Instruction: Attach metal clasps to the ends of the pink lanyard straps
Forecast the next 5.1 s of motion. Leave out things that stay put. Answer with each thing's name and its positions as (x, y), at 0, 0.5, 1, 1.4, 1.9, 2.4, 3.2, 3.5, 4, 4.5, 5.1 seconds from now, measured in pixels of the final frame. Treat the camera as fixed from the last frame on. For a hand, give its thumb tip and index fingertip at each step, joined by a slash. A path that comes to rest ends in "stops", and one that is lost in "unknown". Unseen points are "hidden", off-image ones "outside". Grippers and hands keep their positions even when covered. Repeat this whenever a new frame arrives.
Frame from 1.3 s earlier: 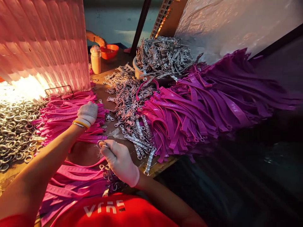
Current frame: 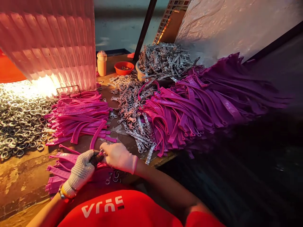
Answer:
pink lanyard strap: (94, 143) (88, 139) hidden hidden hidden hidden hidden hidden hidden hidden hidden
pink lanyard strap: hidden hidden hidden hidden hidden hidden (84, 120) (94, 141) (89, 160) (94, 170) (96, 167)
metal clasp: (101, 155) (106, 148) hidden hidden hidden hidden hidden hidden hidden hidden hidden
metal clasp: hidden hidden (116, 117) (99, 152) (100, 155) (100, 156) (108, 142) (103, 143) (101, 173) (95, 163) (100, 163)
left hand: (98, 157)/(101, 158) (83, 163)/(88, 162) (91, 153)/(97, 149) (94, 153)/(100, 151) (96, 157)/(98, 162) (99, 153)/(98, 162) (94, 118)/(97, 115) (94, 162)/(103, 155) (80, 153)/(85, 151) (86, 157)/(85, 165) (102, 170)/(97, 176)
right hand: (101, 158)/(102, 150) (101, 165)/(107, 158) (120, 122)/(119, 123) (103, 149)/(98, 145) (100, 156)/(97, 150) (101, 155)/(103, 160) (110, 140)/(109, 148) (103, 138)/(101, 147) (98, 180)/(105, 186) (100, 164)/(97, 164) (104, 167)/(103, 164)

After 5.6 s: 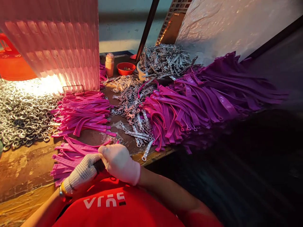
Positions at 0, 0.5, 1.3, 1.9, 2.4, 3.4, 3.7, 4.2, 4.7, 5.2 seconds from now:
pink lanyard strap: (100, 153) (100, 155) (85, 158) hidden hidden hidden hidden hidden hidden hidden
metal clasp: (101, 154) (102, 154) (110, 151) hidden hidden hidden hidden hidden hidden hidden
metal clasp: hidden hidden hidden (118, 126) (98, 147) (105, 153) (102, 150) (98, 153) (85, 140) (74, 144)
left hand: (106, 165)/(107, 168) (104, 159)/(106, 162) (70, 159)/(71, 155) (97, 144)/(101, 144) (97, 144)/(100, 147) (101, 154)/(103, 149) (98, 149)/(97, 160) (98, 151)/(95, 160) (82, 136)/(81, 143) (77, 136)/(80, 135)
right hand: (101, 155)/(102, 154) (106, 159)/(102, 152) (108, 159)/(115, 152) (120, 129)/(120, 126) (105, 149)/(105, 150) (103, 144)/(102, 141) (104, 146)/(100, 138) (100, 151)/(99, 154) (85, 141)/(88, 143) (76, 115)/(78, 115)

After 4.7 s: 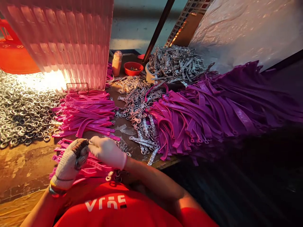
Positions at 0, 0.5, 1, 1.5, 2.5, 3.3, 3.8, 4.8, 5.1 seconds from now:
pink lanyard strap: hidden (81, 129) (81, 138) (100, 143) (86, 153) hidden hidden hidden hidden
metal clasp: (89, 144) (76, 147) (81, 143) (94, 155) (109, 161) hidden hidden hidden hidden
metal clasp: hidden hidden hidden hidden hidden (125, 131) (98, 176) (105, 145) (107, 145)
left hand: (85, 140)/(83, 147) (80, 138)/(83, 137) (77, 141)/(81, 141) (97, 167)/(96, 167) (67, 165)/(72, 156) (100, 166)/(101, 153) unknown
right hand: (88, 145)/(91, 147) (79, 115)/(81, 114) (85, 144)/(80, 143) (99, 158)/(97, 154) (104, 166)/(112, 158) (129, 132)/(124, 129) (100, 177)/(95, 181) (105, 146)/(109, 155) (107, 147)/(111, 154)

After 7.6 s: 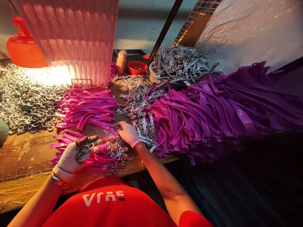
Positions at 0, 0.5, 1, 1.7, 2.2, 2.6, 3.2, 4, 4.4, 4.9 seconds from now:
pink lanyard strap: hidden hidden hidden hidden hidden hidden hidden (95, 125) (96, 130) (86, 142)
metal clasp: (117, 127) (98, 142) (102, 139) (83, 173) (95, 133) (115, 121) (115, 121) (103, 136) (103, 145) hidden
left hand: (89, 139)/(96, 138) (100, 140)/(100, 133) (105, 146)/(100, 129) (83, 176)/(85, 163) (75, 153)/(82, 145) (94, 138)/(96, 138) unknown
right hand: (120, 129)/(119, 127) (105, 141)/(97, 136) (103, 141)/(102, 144) (87, 175)/(89, 174) (94, 133)/(95, 134) (114, 119)/(115, 121) (117, 120)/(114, 119) (104, 139)/(103, 134) (104, 149)/(107, 147) (114, 128)/(119, 128)

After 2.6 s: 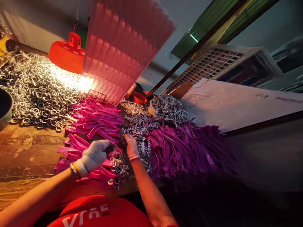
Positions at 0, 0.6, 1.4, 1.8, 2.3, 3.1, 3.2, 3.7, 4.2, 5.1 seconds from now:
pink lanyard strap: hidden hidden (112, 136) (110, 141) (101, 150) hidden hidden hidden hidden hidden
metal clasp: (124, 137) (126, 137) (117, 149) (115, 157) hidden hidden hidden hidden hidden hidden
metal clasp: hidden hidden hidden hidden hidden (110, 152) (110, 154) (118, 160) (118, 162) (128, 146)
right hand: (126, 135)/(123, 136) (129, 136)/(125, 134) (118, 152)/(117, 147) (114, 162)/(116, 160) (125, 143)/(127, 144) (117, 152)/(111, 148) (112, 156)/(107, 151) (119, 156)/(116, 149) (120, 161)/(114, 155) (129, 146)/(127, 154)

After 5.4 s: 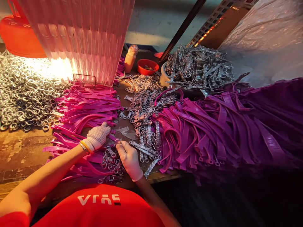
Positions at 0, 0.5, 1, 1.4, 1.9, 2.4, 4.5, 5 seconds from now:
pink lanyard strap: (98, 131) (100, 145) (86, 164) (91, 174) (95, 174) (95, 179) (77, 167) (94, 170)
metal clasp: (117, 143) (106, 145) (93, 182) (92, 160) (96, 160) (97, 165) (97, 175) (96, 166)
left hand: (105, 135)/(109, 133) (105, 179)/(113, 175) (76, 146)/(82, 143) (88, 157)/(84, 174) (95, 165)/(98, 168) (93, 169)/(95, 175) unknown
right hand: (118, 144)/(115, 148) (110, 143)/(102, 152) (94, 186)/(94, 193) (97, 160)/(93, 158) (99, 158)/(96, 155) (97, 173)/(103, 166) (95, 178)/(99, 177) (97, 171)/(98, 166)

